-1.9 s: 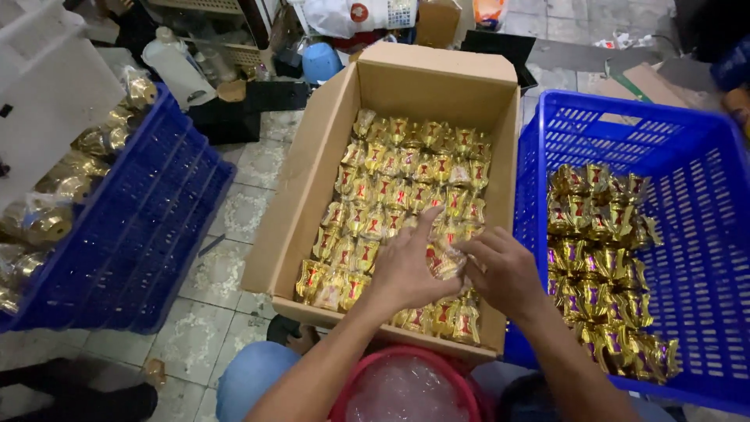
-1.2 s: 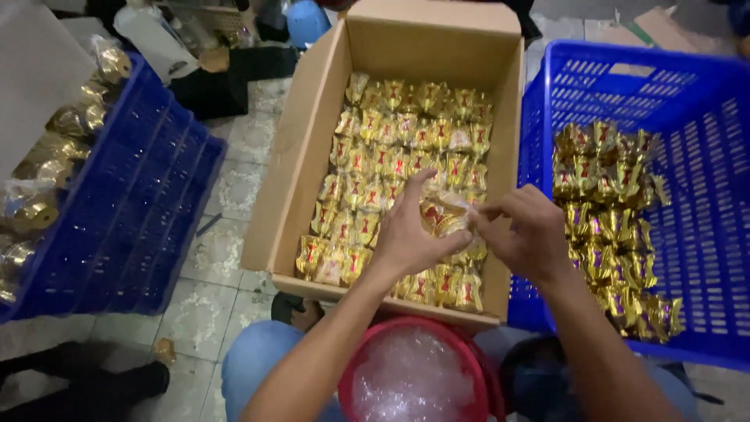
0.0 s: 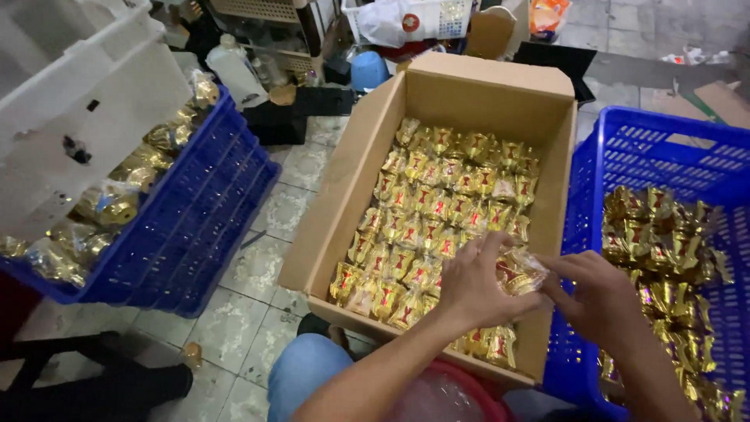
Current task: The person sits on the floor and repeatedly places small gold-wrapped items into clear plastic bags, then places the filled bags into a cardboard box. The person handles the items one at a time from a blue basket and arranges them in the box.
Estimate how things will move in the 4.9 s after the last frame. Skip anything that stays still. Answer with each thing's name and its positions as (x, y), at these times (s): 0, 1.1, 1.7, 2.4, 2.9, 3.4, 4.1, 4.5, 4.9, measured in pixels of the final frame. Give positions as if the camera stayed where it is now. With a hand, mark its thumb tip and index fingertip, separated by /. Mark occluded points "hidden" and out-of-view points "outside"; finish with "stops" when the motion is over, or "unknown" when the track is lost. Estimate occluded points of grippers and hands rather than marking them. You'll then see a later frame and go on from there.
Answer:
gold trophy cup wrapped in plastic: (519, 272) (493, 279) (472, 245) (450, 244) (417, 265) (409, 266) (418, 267) hidden hidden
left hand: (546, 298)/(516, 247) (510, 300)/(475, 236) (477, 246)/(446, 205) (511, 397)/(519, 345) (501, 338)/(504, 337) (504, 333)/(513, 319) (409, 381)/(412, 380) outside/(412, 418) outside
right hand: (543, 285)/(535, 257) (527, 281)/(508, 251) (526, 298)/(535, 265) (449, 259)/(471, 225) (425, 253)/(424, 253) (418, 287)/(426, 282) unknown

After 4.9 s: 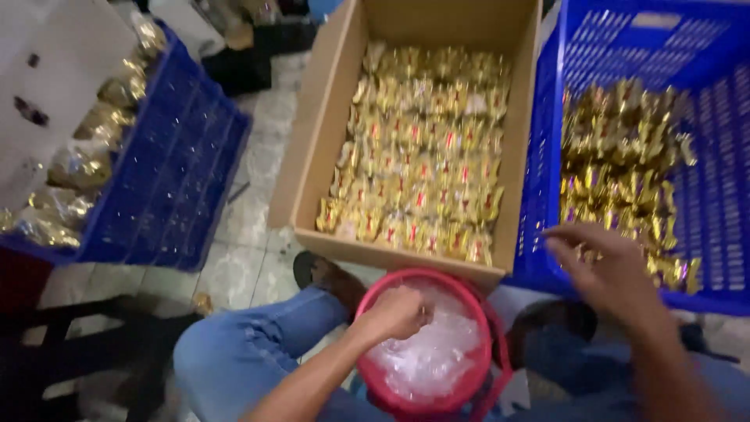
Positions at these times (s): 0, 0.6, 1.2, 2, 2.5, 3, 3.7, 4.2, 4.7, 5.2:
clear plastic bag: (429, 328) (493, 161) (478, 126) (458, 92) (448, 104) (453, 100) (469, 111) (458, 95) (459, 112) (455, 115)
left hand: (422, 317)/(426, 321) (440, 167)/(445, 141) (407, 95)/(411, 106) (407, 89)/(397, 86) (377, 76)/(386, 77) (380, 71)/(391, 75) (395, 88)/(402, 95) (374, 75)/(379, 70) (386, 90)/(392, 91) (381, 83)/(382, 81)
right hand: (548, 251)/(544, 233) (559, 140)/(558, 164) (547, 98)/(554, 137) (529, 96)/(536, 85) (511, 119)/(500, 120) (526, 126)/(523, 100) (558, 89)/(580, 93) (531, 106)/(539, 120) (503, 153)/(530, 83) (532, 127)/(537, 117)

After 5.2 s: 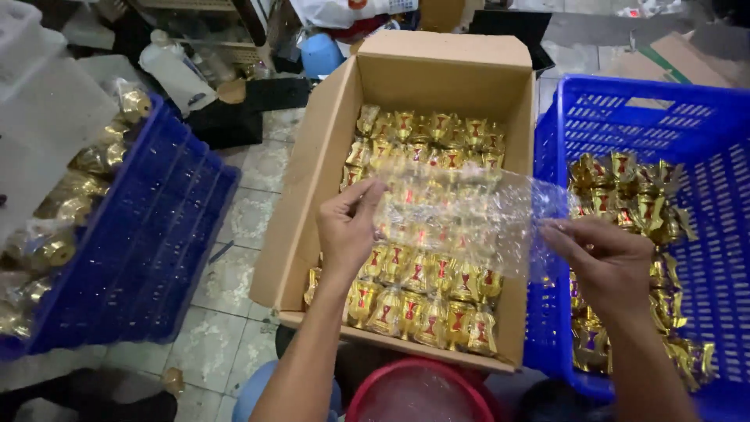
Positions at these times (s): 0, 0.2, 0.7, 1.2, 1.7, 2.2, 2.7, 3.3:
clear plastic bag: (463, 219) (478, 230) (472, 231) (484, 234) (477, 236) (483, 230) (479, 226) (521, 285)
left hand: (381, 186)/(381, 178) (393, 195)/(398, 184) (393, 185)/(401, 196) (400, 194)/(408, 205) (394, 188)/(401, 190) (386, 188)/(397, 197) (383, 187)/(396, 191) (525, 345)/(507, 219)
right hand: (547, 233)/(551, 222) (536, 251)/(523, 237) (517, 266)/(522, 227) (542, 260)/(552, 254) (528, 306)/(545, 233) (533, 282)/(541, 238) (556, 245)/(539, 250) (544, 261)/(539, 267)

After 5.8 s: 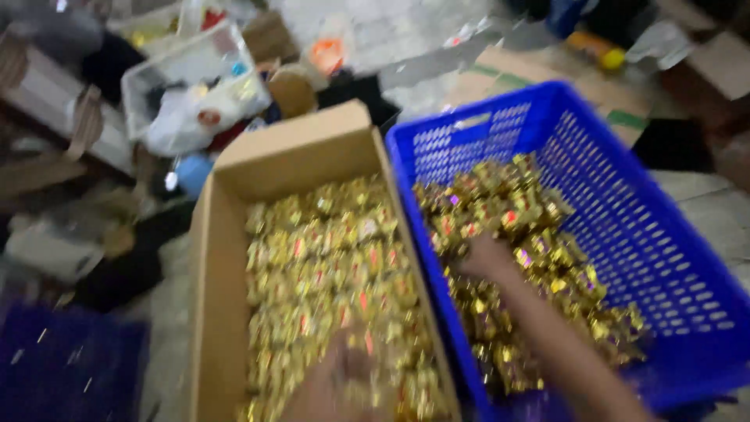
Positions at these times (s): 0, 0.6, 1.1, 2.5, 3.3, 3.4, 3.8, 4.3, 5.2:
clear plastic bag: hidden (331, 381) (331, 392) outside outside outside outside outside (354, 380)
gold trophy cup with red emblem: (466, 249) (395, 345) (366, 368) (342, 375) (361, 365) (353, 368) (352, 397) (348, 385) (349, 380)
right hand: (456, 273)/(459, 242) (419, 354)/(415, 300) (389, 390)/(372, 331) (386, 383)/(378, 358) (389, 342)/(393, 341) (390, 345)/(398, 343) (395, 369)/(394, 362) (393, 380)/(390, 380) (396, 389)/(390, 380)

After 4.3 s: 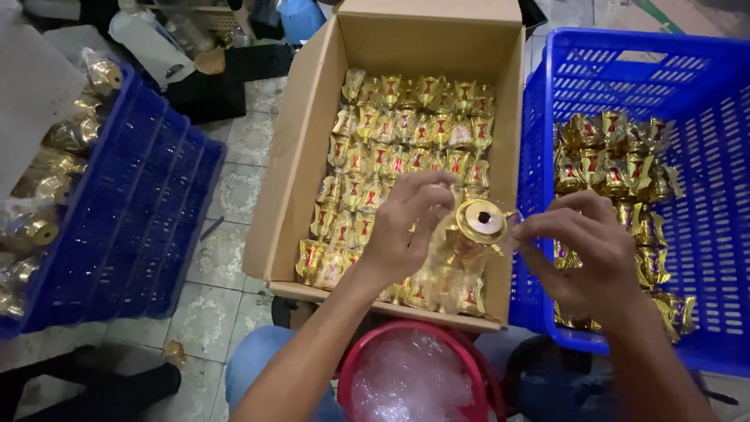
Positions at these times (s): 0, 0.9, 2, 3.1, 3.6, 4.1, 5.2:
clear plastic bag: (459, 264) (463, 235) (494, 202) (492, 217) (500, 248) (508, 242) (467, 239)
gold trophy cup with red emblem: (477, 230) (458, 234) (480, 255) (450, 252) (452, 267) (454, 258) (436, 238)
left hand: (443, 205)/(454, 206) (436, 199)/(448, 192) (470, 269)/(479, 213) (453, 260)/(478, 235) (450, 283)/(474, 244) (456, 269)/(472, 243) (446, 226)/(428, 213)
right hand: (515, 242)/(517, 239) (503, 253)/(502, 244) (540, 308)/(580, 229) (573, 228)/(586, 181) (530, 260)/(531, 243) (571, 250)/(578, 239) (473, 262)/(460, 245)

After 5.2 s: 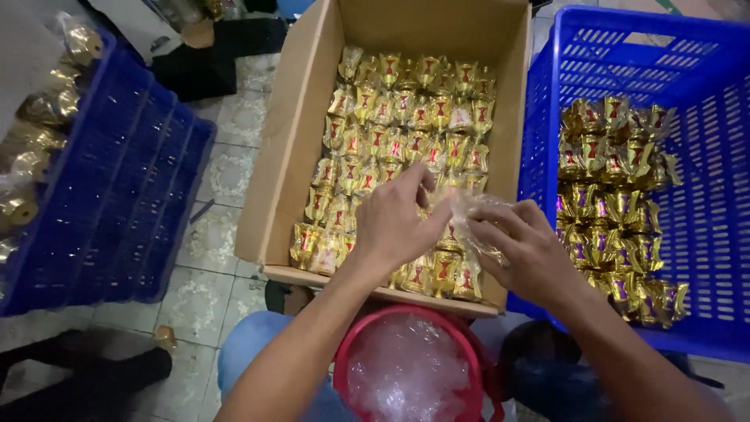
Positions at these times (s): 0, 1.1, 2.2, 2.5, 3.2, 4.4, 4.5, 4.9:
clear plastic bag: (471, 220) (460, 220) (539, 187) (530, 193) (507, 175) (496, 193) (496, 190) (504, 220)
gold trophy cup with red emblem: (438, 219) hidden (490, 186) (486, 193) (472, 185) (480, 201) (478, 194) (494, 223)
left hand: (450, 206)/(431, 193) (451, 210)/(452, 202) (530, 232)/(472, 132) (534, 229)/(476, 135) (497, 191)/(467, 143) (511, 219)/(478, 165) (505, 213)/(475, 162) (528, 259)/(501, 190)
right hand: (475, 245)/(463, 227) (453, 249)/(457, 236) (499, 208)/(511, 196) (490, 212)/(500, 203) (549, 200)/(569, 192) (510, 221)/(510, 206) (515, 212)/(515, 203) (531, 215)/(525, 210)

